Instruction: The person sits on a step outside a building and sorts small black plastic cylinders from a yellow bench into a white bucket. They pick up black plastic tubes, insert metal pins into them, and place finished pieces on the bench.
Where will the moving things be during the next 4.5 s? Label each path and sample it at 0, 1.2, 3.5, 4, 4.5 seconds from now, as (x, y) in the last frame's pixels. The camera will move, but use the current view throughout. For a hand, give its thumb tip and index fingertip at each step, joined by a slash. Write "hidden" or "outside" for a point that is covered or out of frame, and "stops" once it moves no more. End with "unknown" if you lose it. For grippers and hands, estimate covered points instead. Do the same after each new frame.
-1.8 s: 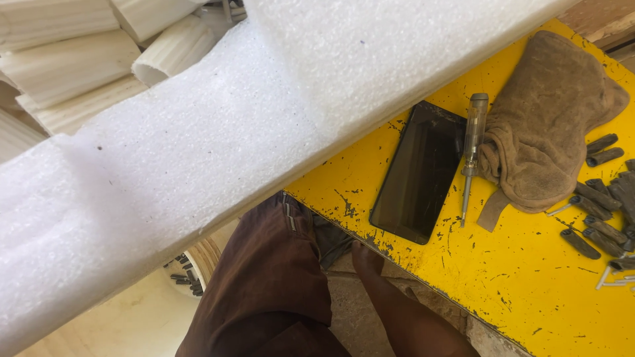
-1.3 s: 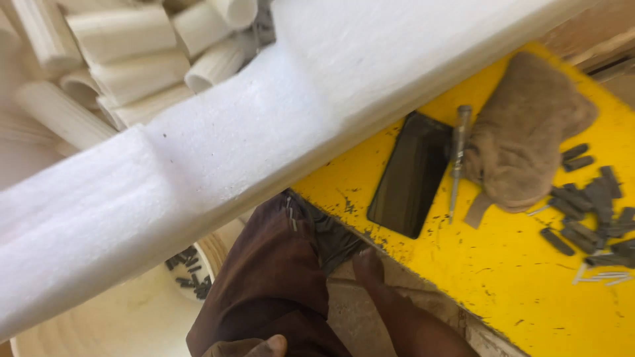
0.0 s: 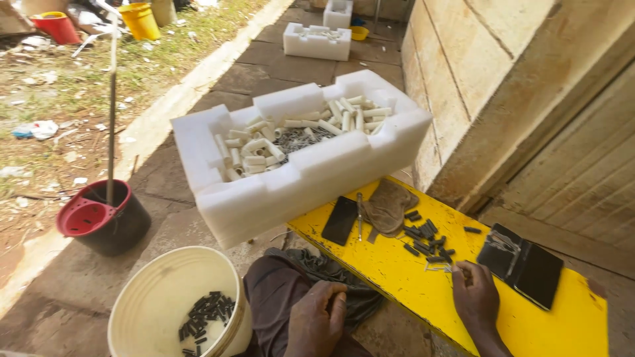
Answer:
left hand: (345, 293)/(347, 286) (326, 283)/(331, 275) unknown
right hand: (456, 269)/(456, 266) (288, 150)/(307, 148) (268, 148)/(278, 137) (286, 141)/(289, 137) (279, 149)/(293, 149)

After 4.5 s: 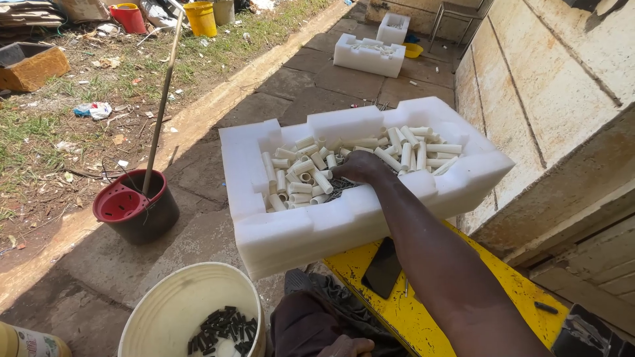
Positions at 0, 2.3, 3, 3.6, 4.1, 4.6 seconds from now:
handful of metal pins: hidden (381, 134) (520, 339) (507, 341) (510, 351) (510, 351)
left hand: (372, 349)/(374, 337) (361, 347)/(362, 331) (364, 354)/(369, 342) outside outside outside
right hand: (331, 175)/(345, 177) (386, 119)/(384, 123) (533, 321)/(524, 320) (525, 317)/(523, 318) (551, 339)/(540, 328) (517, 346)/(516, 338)

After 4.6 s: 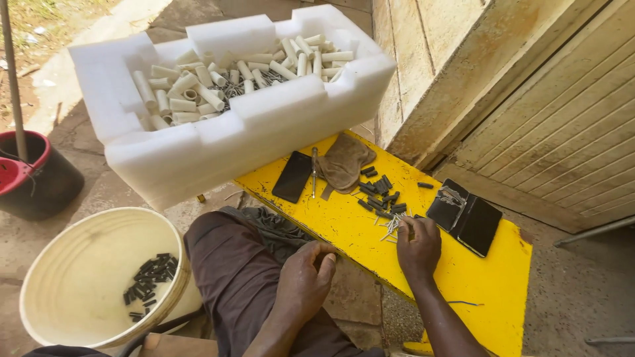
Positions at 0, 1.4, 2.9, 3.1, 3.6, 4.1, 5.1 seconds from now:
small bunch of metal pins: hidden hidden hidden hidden (395, 222) (413, 220) (416, 209)
left hand: (334, 256)/(337, 251) (308, 187)/(292, 161) (343, 229)/(346, 227) (341, 229)/(344, 226) stops
right hand: (403, 224)/(404, 219) (397, 233)/(400, 226) (416, 220)/(412, 214) (407, 225)/(407, 224) (402, 227)/(403, 226) (416, 216)/(420, 204) (417, 207)/(409, 198)

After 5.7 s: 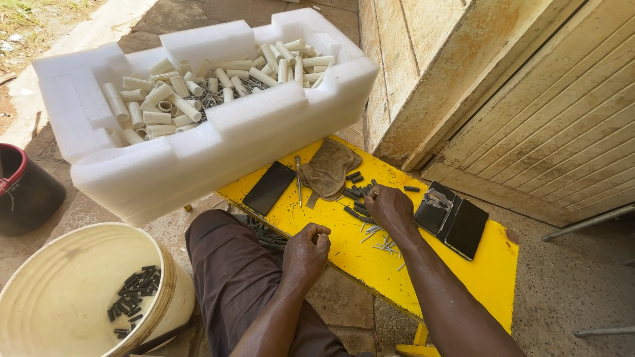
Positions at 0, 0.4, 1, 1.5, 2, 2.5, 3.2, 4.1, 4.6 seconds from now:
small bunch of metal pins: (374, 190) (373, 189) (374, 189) (362, 219) (343, 245) (299, 273) (217, 305) (229, 306) (230, 302)
small black plastic tube: hidden hidden hidden hidden (315, 230) (258, 267) (211, 301) (222, 302) (225, 299)
left hand: (322, 239)/(330, 234) (322, 238)/(330, 233) (322, 238)/(330, 234) (316, 222)/(323, 218) (303, 224)/(311, 221) (240, 266)/(248, 248) (195, 298)/(201, 287) (211, 297)/(220, 289) (210, 296)/(224, 290)
right hand: (370, 198)/(370, 200) (368, 196)/(369, 199) (368, 197)/(374, 202) (342, 222)/(341, 223) (344, 239)/(328, 231) (303, 280)/(292, 267) (226, 310)/(223, 306) (229, 313)/(217, 302) (236, 300)/(224, 288)

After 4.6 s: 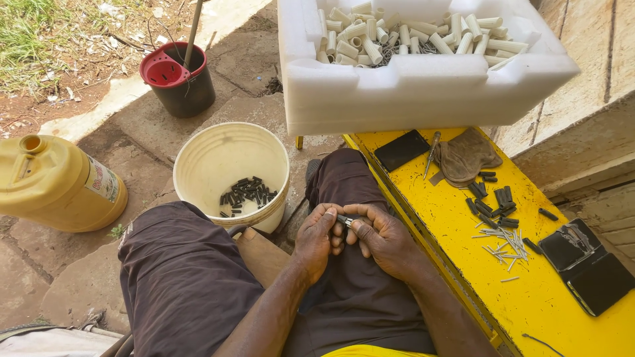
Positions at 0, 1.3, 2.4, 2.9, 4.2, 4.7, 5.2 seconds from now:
single metal pin: hidden hidden hidden hidden (386, 214) (354, 211) (350, 215)
right hand: (355, 222)/(346, 209) (357, 220)/(351, 213) (355, 218)/(349, 210) (428, 219)/(423, 209) (394, 215)/(394, 205) (364, 211)/(366, 208) (350, 215)/(352, 211)

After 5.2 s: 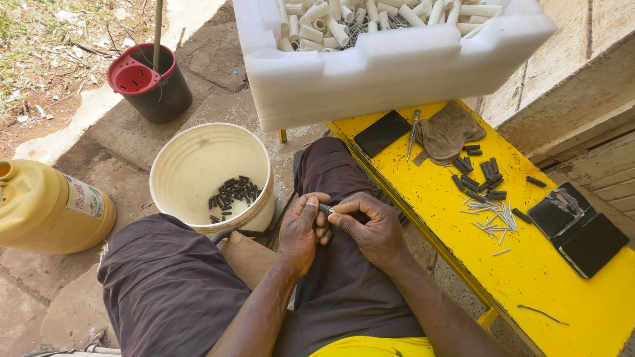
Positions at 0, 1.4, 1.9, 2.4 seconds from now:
right hand: (331, 212)/(333, 207) (336, 213)/(336, 194) (329, 214)/(328, 205) (335, 217)/(337, 201)

